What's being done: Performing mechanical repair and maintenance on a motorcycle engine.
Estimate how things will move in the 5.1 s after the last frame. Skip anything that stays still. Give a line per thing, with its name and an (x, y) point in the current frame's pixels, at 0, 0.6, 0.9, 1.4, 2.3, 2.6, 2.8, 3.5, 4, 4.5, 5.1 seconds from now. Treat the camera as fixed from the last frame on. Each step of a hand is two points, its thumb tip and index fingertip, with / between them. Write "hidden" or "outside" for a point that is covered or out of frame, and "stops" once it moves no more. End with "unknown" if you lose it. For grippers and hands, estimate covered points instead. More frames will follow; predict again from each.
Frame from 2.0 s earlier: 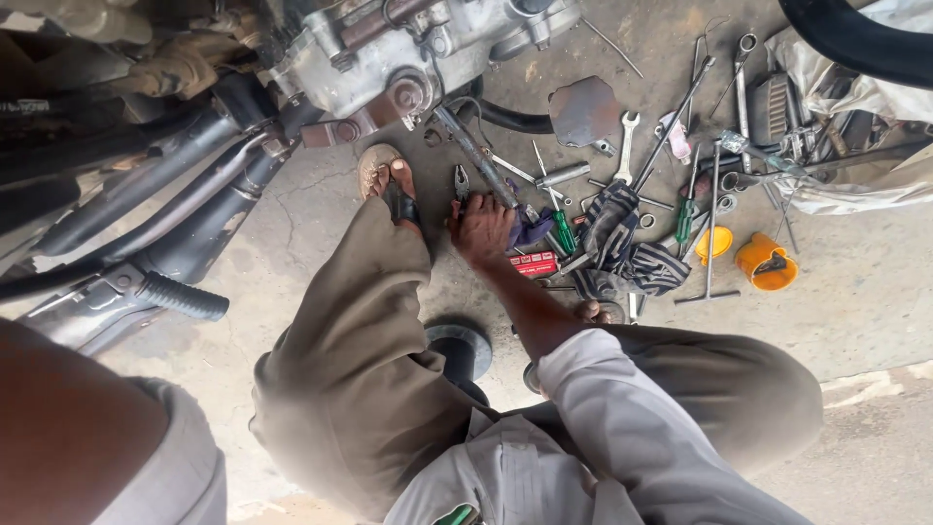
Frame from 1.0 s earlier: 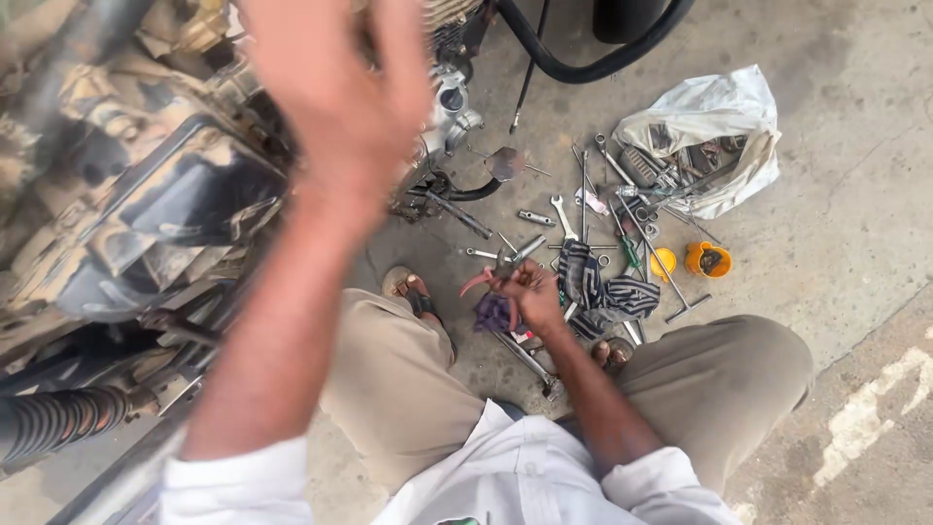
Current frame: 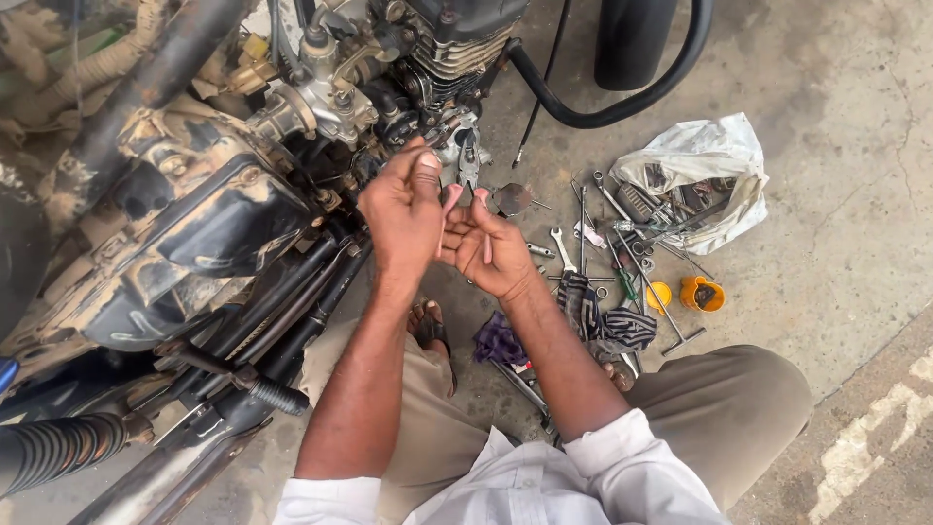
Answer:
pink-handled pliers: (468, 182) (467, 134) (473, 130) (461, 123) (450, 122) (442, 132) (432, 135) hidden hidden hidden (523, 273)
black oil filler cap: (453, 143) (465, 124) (473, 121) (461, 115) (452, 105) (443, 112) (431, 114) (443, 92) stops
left hand: (429, 159)/(431, 149) (518, 172)/(490, 157) (513, 173)/(491, 149) (505, 163)/(483, 137) (480, 167)/(469, 137) (476, 177)/(461, 143) (477, 180)/(457, 148) (528, 207)/(519, 176) (565, 298)/(571, 294) (563, 287)/(575, 267) (590, 292)/(611, 260)
right hand: (481, 195)/(445, 210) (499, 164)/(439, 161) (510, 170)/(442, 155) (487, 168)/(434, 173) (472, 149)/(424, 154) (467, 171)/(432, 170) (465, 185)/(437, 179) (553, 262)/(553, 249) (477, 104)/(482, 80) (487, 85)/(471, 81) (456, 95)/(465, 80)

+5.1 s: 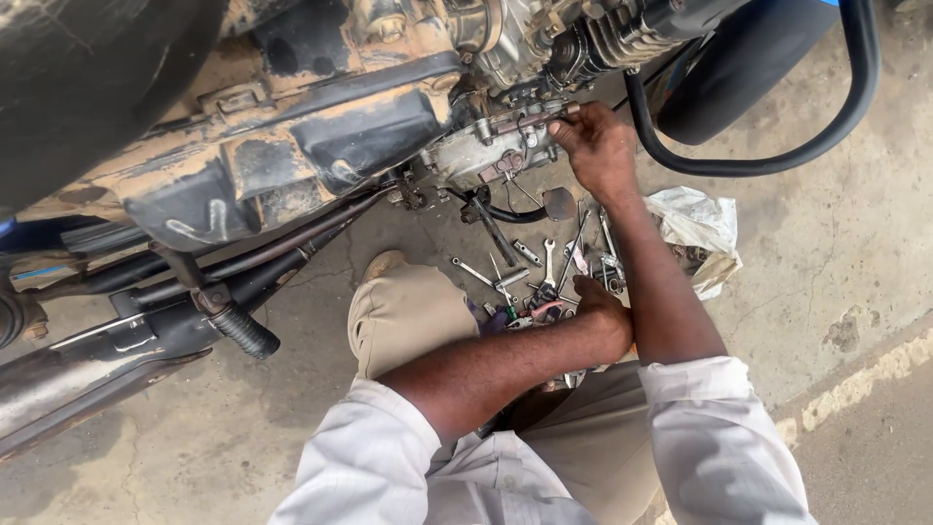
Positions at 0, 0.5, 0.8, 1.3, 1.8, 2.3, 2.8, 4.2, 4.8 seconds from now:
left hand: (593, 352)/(612, 328) (593, 359)/(616, 326) (590, 356)/(619, 328) (591, 355)/(609, 328) (589, 356)/(610, 324) (584, 358)/(607, 323) (575, 356)/(602, 318) (487, 391)/(515, 362) (563, 357)/(587, 331)
right hand: (556, 132)/(568, 122) (559, 139)/(567, 111) (555, 145)/(559, 121) (555, 130)/(573, 107) (561, 141)/(573, 107) (560, 126)/(586, 96) (571, 130)/(591, 94) (568, 138)/(580, 116) (558, 135)/(569, 122)

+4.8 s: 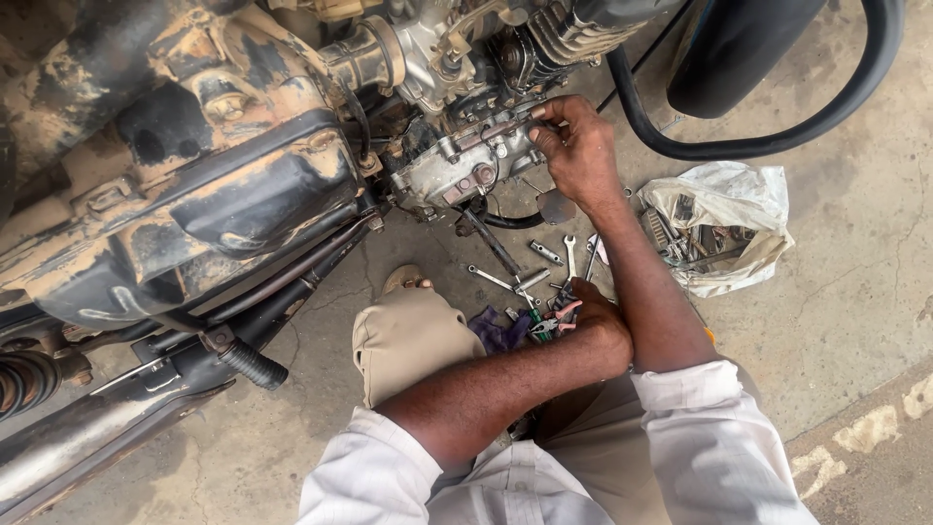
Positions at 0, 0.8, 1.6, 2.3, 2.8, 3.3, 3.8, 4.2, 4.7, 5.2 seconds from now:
left hand: (569, 366)/(598, 334) (591, 366)/(606, 348) (572, 323)/(579, 303) (599, 227)/(573, 204) (558, 210)/(557, 199) (563, 291)/(549, 268) (571, 262)/(568, 230) (544, 257)/(538, 235) (589, 307)/(583, 277) (590, 272)/(586, 256)
right hand: (533, 132)/(543, 115) (551, 143)/(528, 121) (572, 322)/(570, 327) (618, 272)/(593, 231) (607, 331)/(602, 314) (591, 342)/(591, 327) (718, 302)/(731, 296) (628, 313)/(629, 300) (679, 313)/(678, 308) (569, 273)/(570, 271)

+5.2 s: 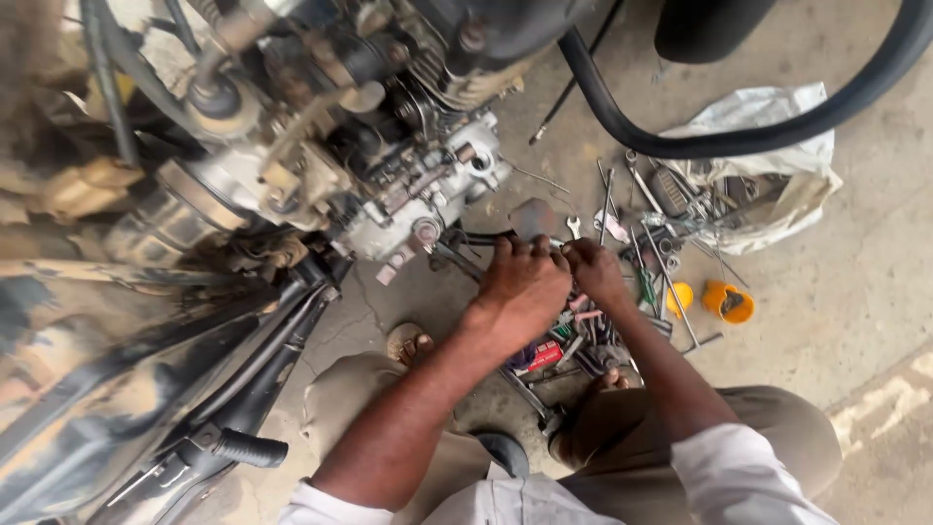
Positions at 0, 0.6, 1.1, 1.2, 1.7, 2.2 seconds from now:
left hand: (551, 281)/(549, 260) (540, 290)/(542, 256) (520, 341)/(512, 309) (499, 419)/(494, 388) outside unknown
right hand: (560, 257)/(562, 253) (476, 189)/(471, 167) (583, 278)/(580, 275) (600, 316)/(594, 305) (720, 441)/(705, 424) outside

